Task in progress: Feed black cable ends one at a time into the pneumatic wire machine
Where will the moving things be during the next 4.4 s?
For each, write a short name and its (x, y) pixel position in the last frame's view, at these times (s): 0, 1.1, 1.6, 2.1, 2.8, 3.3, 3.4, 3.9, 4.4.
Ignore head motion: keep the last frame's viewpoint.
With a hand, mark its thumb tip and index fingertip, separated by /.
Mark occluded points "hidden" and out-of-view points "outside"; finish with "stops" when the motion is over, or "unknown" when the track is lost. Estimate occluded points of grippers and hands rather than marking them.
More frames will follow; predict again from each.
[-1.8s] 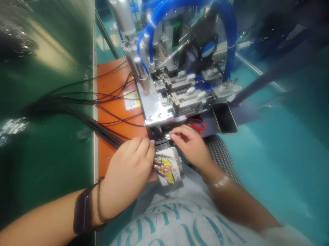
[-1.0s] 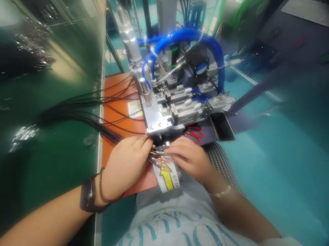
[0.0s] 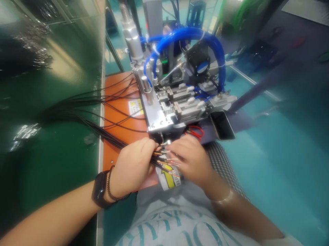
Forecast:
single black cable: (161, 146) (163, 145) (166, 143) (167, 142) (165, 142) (162, 145) (162, 145) (161, 146) hidden
left hand: (152, 152)/(154, 151) (151, 153)/(161, 152) (151, 149)/(167, 144) (152, 149)/(167, 142) (155, 152)/(162, 144) (149, 161)/(152, 151) (149, 165)/(153, 149) (149, 168)/(152, 149) (147, 154)/(156, 142)
right hand: (169, 152)/(165, 152) (167, 147)/(163, 150) (173, 142)/(171, 147) (173, 143)/(173, 145) (170, 139)/(169, 140) (171, 139)/(172, 140) (172, 141)/(171, 140) (173, 151)/(168, 145) (169, 150)/(164, 150)

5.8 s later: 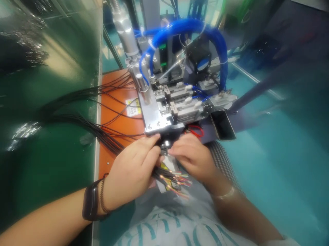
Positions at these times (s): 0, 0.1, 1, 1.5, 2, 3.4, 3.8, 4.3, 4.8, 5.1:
bundle of black cables: (98, 131) (98, 131) (97, 132) (102, 129) (102, 128) (101, 130) (97, 132) (94, 130) (90, 124) (92, 123)
left hand: (156, 162)/(160, 153) (156, 160)/(163, 146) (150, 160)/(153, 161) (150, 152)/(162, 144) (153, 153)/(165, 144) (145, 151)/(150, 149) (146, 164)/(153, 149) (147, 168)/(152, 147) (138, 151)/(148, 142) (134, 150)/(136, 147)
right hand: (175, 152)/(168, 154) (172, 157)/(165, 157) (166, 151)/(163, 154) (169, 145)/(171, 151) (171, 145)/(172, 149) (169, 140)/(169, 141) (171, 141)/(171, 142) (175, 147)/(171, 144) (168, 157)/(160, 157) (169, 155)/(164, 157)

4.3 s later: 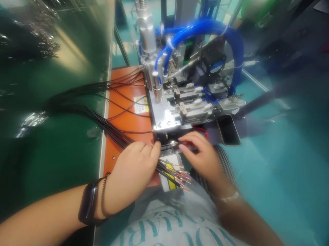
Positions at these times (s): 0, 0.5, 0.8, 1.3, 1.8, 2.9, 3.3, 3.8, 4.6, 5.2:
bundle of black cables: (104, 124) (101, 117) (103, 116) (104, 116) (102, 123) (102, 122) (103, 122) (108, 120) stops
single black cable: hidden hidden hidden (159, 149) (179, 148) (169, 146) (168, 147) (172, 143) stops
left hand: (152, 165)/(158, 145) (145, 148)/(155, 140) (141, 146)/(143, 143) (146, 146)/(152, 143) (164, 170)/(167, 163) (164, 155)/(163, 151) (160, 156)/(162, 154) (155, 150)/(171, 144) (160, 152)/(173, 143) (162, 153)/(173, 143)
right hand: (181, 147)/(178, 144) (174, 156)/(168, 155) (175, 154)/(171, 155) (170, 158)/(162, 151) (190, 155)/(184, 157) (176, 149)/(172, 151) (173, 149)/(170, 149) (176, 143)/(176, 147) (178, 143)/(176, 141) (176, 140)/(173, 140)

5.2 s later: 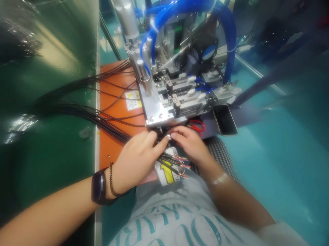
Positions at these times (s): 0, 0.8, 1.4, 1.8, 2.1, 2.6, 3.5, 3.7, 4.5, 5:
bundle of black cables: (98, 120) (96, 119) (94, 119) (88, 117) (88, 119) (92, 122) (88, 125) (89, 123) (93, 122) (98, 120)
single black cable: hidden hidden hidden hidden hidden (158, 145) (161, 141) (161, 141) (161, 140) (167, 137)
left hand: (157, 148)/(168, 137) (148, 151)/(153, 151) (147, 155)/(151, 146) (146, 151)/(150, 147) (142, 145)/(150, 138) (145, 147)/(154, 139) (155, 147)/(151, 151) (153, 148)/(150, 153) (151, 150)/(157, 146) (151, 144)/(168, 136)
right hand: (171, 134)/(168, 134) (170, 133)/(173, 140) (174, 152)/(167, 146) (172, 159)/(164, 155) (168, 159)/(155, 155) (166, 150)/(160, 149) (168, 146)/(166, 146) (170, 142)/(168, 146) (164, 140)/(165, 142) (171, 136)/(171, 140)

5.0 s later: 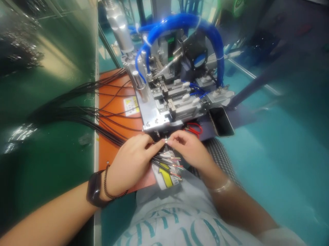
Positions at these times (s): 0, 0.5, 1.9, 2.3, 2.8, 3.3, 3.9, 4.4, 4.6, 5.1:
bundle of black cables: (98, 128) (100, 127) (97, 129) (92, 129) (90, 131) (87, 131) (87, 134) (86, 134) (87, 134) (90, 134)
left hand: (149, 149)/(166, 140) (151, 150)/(165, 141) (152, 153)/(160, 143) (151, 152)/(157, 148) (146, 159)/(152, 147) (145, 156)/(151, 151) (148, 157)/(158, 144) (150, 157)/(154, 150) (149, 158)/(153, 154) (151, 158)/(154, 153)
right hand: (168, 141)/(169, 144) (171, 141)/(171, 145) (169, 138)/(166, 136) (168, 138)/(170, 141) (171, 141)/(169, 141) (170, 160)/(161, 157) (169, 146)/(168, 144) (168, 146)/(166, 147) (167, 150)/(165, 155) (163, 147)/(161, 147)

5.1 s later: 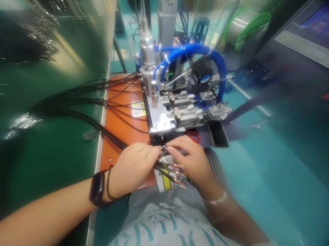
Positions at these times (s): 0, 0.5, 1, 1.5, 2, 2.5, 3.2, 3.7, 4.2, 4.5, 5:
bundle of black cables: (102, 129) (103, 129) (105, 127) (107, 126) stops
left hand: (154, 159)/(157, 155) (152, 158)/(164, 146) (151, 154)/(163, 146) (152, 151)/(163, 146) (153, 151)/(162, 146) (152, 151)/(162, 146) (154, 153)/(163, 149) (152, 152)/(163, 147) stops
right hand: (167, 150)/(165, 149) (169, 145)/(174, 148) (170, 145)/(171, 147) (175, 148)/(171, 140) (176, 149)/(173, 144) (171, 155)/(166, 149) (168, 146)/(166, 147) (173, 145)/(172, 142) (172, 146)/(172, 147) (176, 145)/(178, 148) (174, 146)/(171, 141)

